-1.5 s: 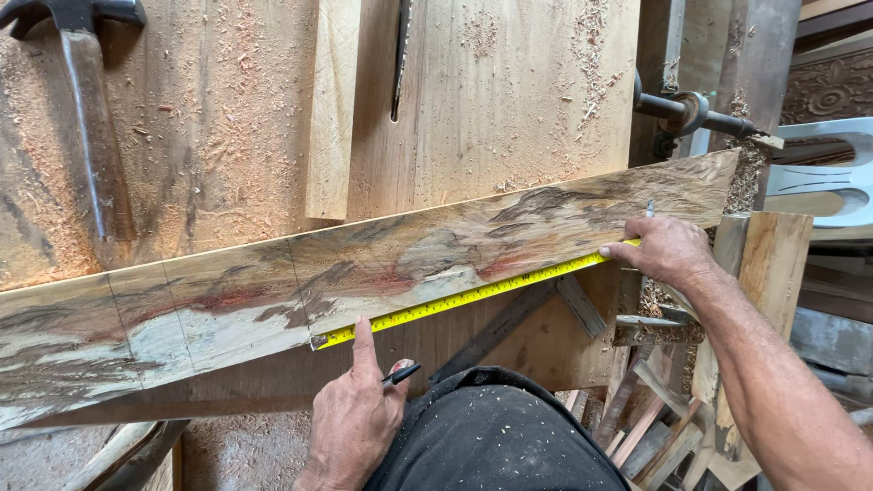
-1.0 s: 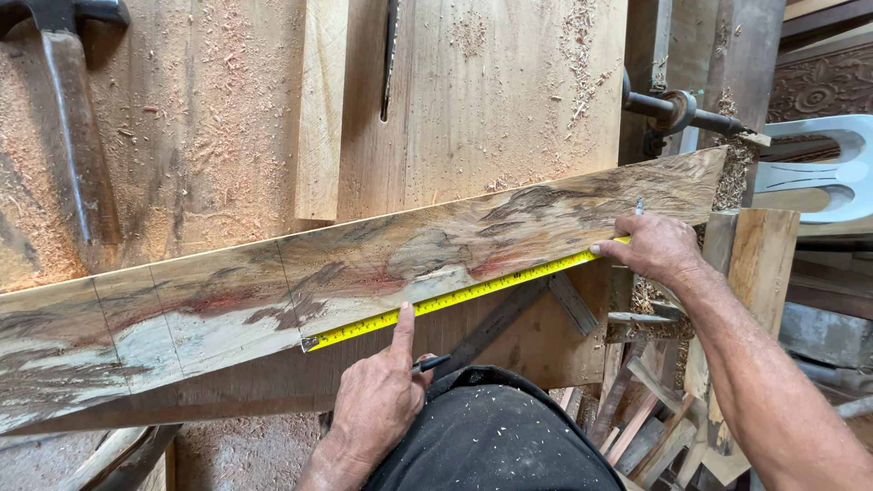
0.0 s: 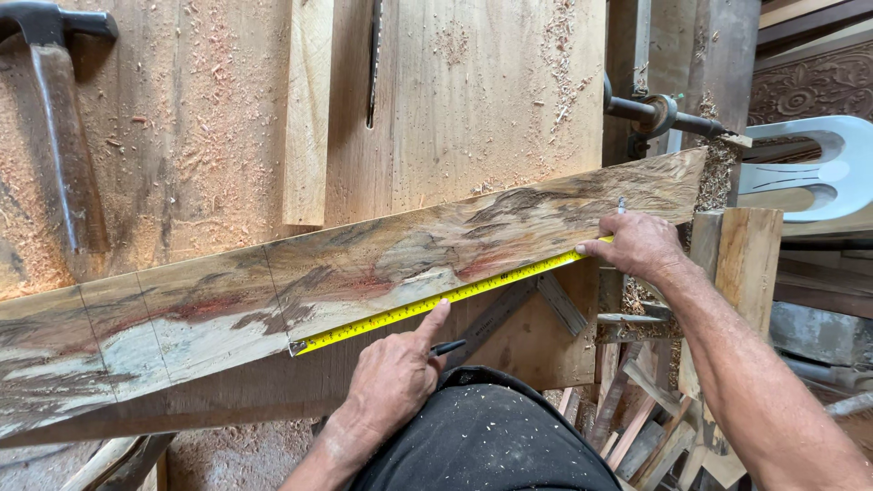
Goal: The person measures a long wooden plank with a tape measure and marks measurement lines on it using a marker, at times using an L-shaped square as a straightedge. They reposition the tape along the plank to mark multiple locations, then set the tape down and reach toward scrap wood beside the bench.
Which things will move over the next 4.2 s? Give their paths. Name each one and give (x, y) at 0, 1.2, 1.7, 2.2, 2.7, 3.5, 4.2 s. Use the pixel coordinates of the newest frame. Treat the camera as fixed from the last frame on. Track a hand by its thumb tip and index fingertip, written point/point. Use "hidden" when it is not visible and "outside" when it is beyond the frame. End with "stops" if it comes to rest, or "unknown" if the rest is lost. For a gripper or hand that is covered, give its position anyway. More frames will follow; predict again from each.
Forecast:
black marker pen: (446, 348) (255, 330) (269, 338) (414, 290) (488, 261) (486, 267) (455, 265)
left hand: (437, 359)/(441, 304) (286, 325)/(274, 317) (293, 334)/(281, 325) (413, 258)/(439, 275) (527, 258)/(506, 265) (519, 260)/(504, 269) (490, 247)/(478, 256)

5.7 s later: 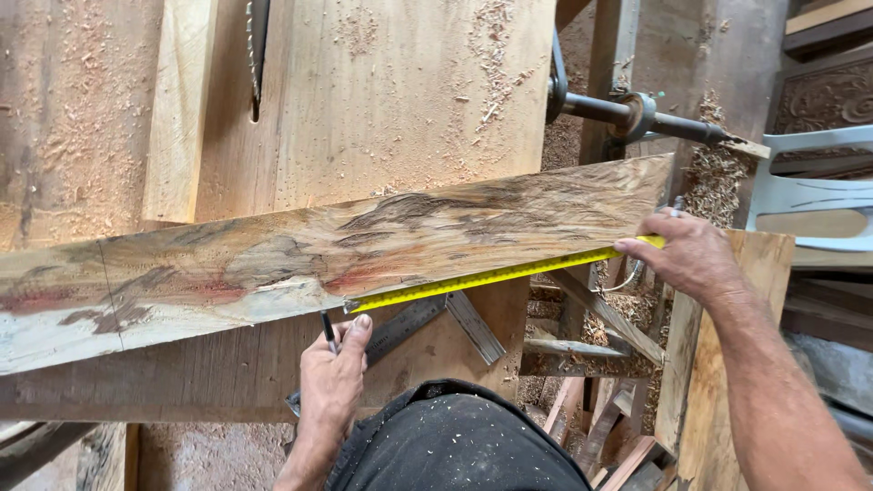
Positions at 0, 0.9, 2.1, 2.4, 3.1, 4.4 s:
black marker pen: (329, 329) (384, 306) (340, 263) (339, 262) (441, 250) (447, 252)
left hand: (365, 319)/(370, 333) (419, 296)/(425, 319) (320, 228)/(378, 247) (389, 235)/(392, 239) (483, 247)/(464, 252) (487, 247)/(469, 255)

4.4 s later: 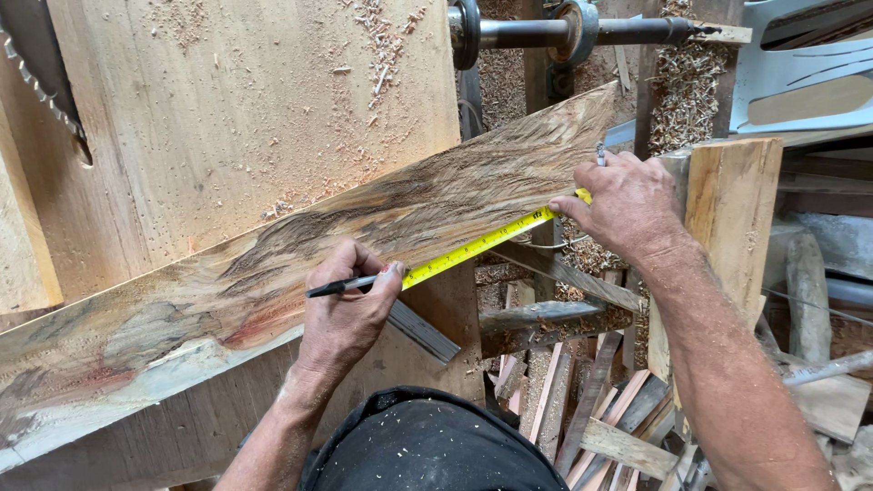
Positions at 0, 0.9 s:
yellow tape measure: (582, 198) (521, 350)
black marker pen: (351, 284) (245, 444)
left hand: (397, 267)/(379, 280) (266, 451)/(257, 435)
right hand: (552, 209)/(585, 195) (494, 352)/(511, 338)

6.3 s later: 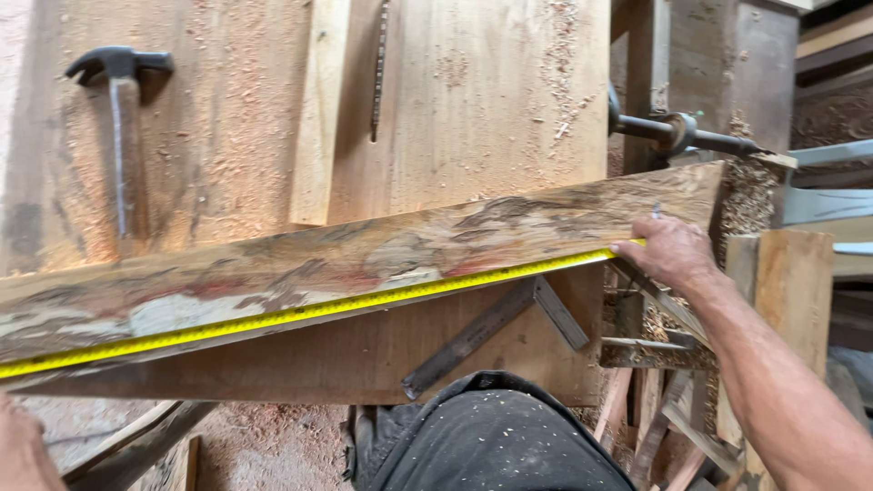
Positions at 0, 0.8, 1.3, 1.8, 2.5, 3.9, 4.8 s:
yellow tape measure: (638, 244) (580, 274) (596, 250) (645, 243) (639, 245) (623, 253) (621, 237)
black marker pen: hidden outside (38, 358) (192, 321) (489, 359) (385, 349) (289, 348)
left hand: (9, 352)/(7, 391) outside outside (218, 282)/(232, 279) (525, 338)/(517, 328) (411, 325)/(415, 332) (310, 323)/(326, 335)
right hand: (602, 245)/(629, 238) (580, 232)/(608, 231) (558, 216)/(584, 203) (612, 247)/(636, 245) (616, 251)/(638, 241) (612, 253)/(631, 237) (593, 241)/(617, 242)

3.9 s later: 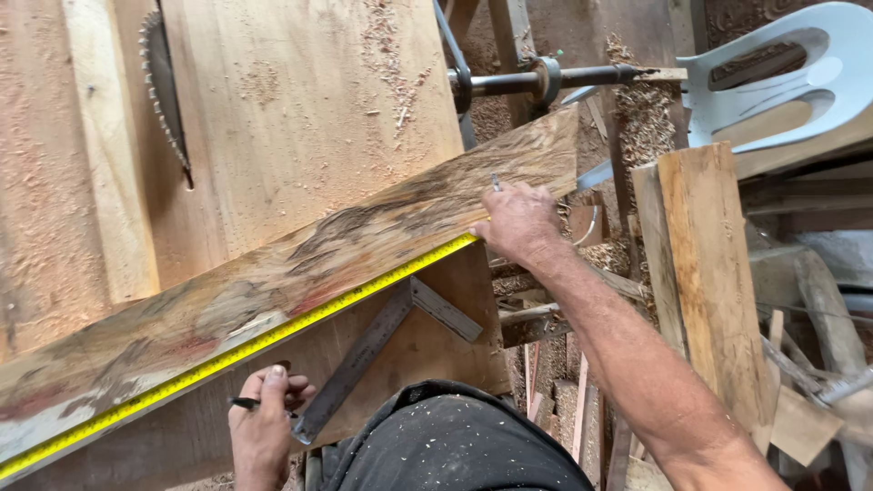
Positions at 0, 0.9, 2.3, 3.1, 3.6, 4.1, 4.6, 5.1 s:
yellow tape measure: (482, 232) (490, 211) (484, 234) (496, 346) (482, 355) (441, 362) (433, 370) (433, 370)
black marker pen: (252, 404) (140, 435) outside (325, 375) (346, 368) (302, 394) (351, 305) (400, 342)
metal L-shaped square: (375, 337) (375, 337) (375, 337) (375, 337) (377, 330) (344, 338) (372, 267) (407, 227)
left hand: (277, 370)/(291, 373) (157, 403)/(186, 407) (44, 446)/(58, 456) (330, 396)/(311, 373) (351, 384)/(334, 362) (279, 398)/(281, 389) (319, 312)/(326, 283) (388, 354)/(370, 329)
right hand: (473, 234)/(494, 210) (467, 221)/(494, 215) (462, 246)/(487, 230) (471, 347)/(484, 355) (466, 349)/(485, 330) (430, 351)/(449, 327) (425, 311)/(425, 304) (438, 294)/(436, 286)

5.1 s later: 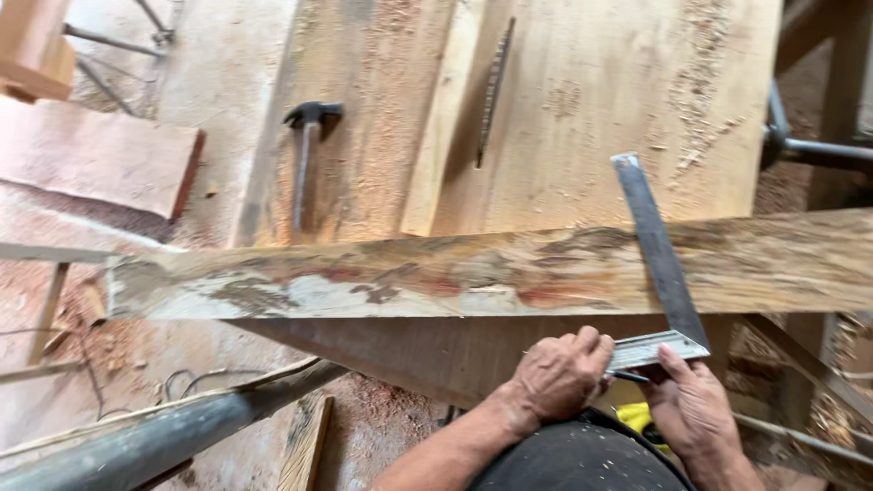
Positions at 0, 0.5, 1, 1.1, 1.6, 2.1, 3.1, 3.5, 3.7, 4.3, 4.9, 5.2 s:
black marker pen: (629, 376) (604, 352) hidden hidden hidden (564, 245) (701, 169) (730, 364) (749, 347) (595, 163) (416, 372) (429, 351)
metal L-shaped square: (664, 270) (654, 249) (658, 241) (664, 244) (669, 243) (670, 243) (665, 246) (658, 231) (666, 232) (637, 251) (808, 168) (776, 161)
left hand: (610, 381)/(602, 349) (584, 351)/(575, 326) (580, 345)/(577, 313) (579, 341)/(582, 306) (585, 348)/(577, 311) (586, 266)/(577, 266) (711, 192)/(693, 199) (719, 323)/(701, 327) (738, 336)/(725, 338) (632, 176)/(616, 182) (425, 380)/(417, 373) (430, 361)/(423, 357)
right hand: (669, 349)/(666, 340) (630, 364)/(652, 324) (628, 339)/(611, 301) (627, 337)/(610, 300) (627, 345)/(618, 310) (622, 338)/(613, 311) (617, 335)/(609, 311) (647, 306)/(640, 291) (628, 321)/(619, 298) (584, 337)/(579, 327) (657, 256)/(672, 228) (656, 238)/(679, 207)

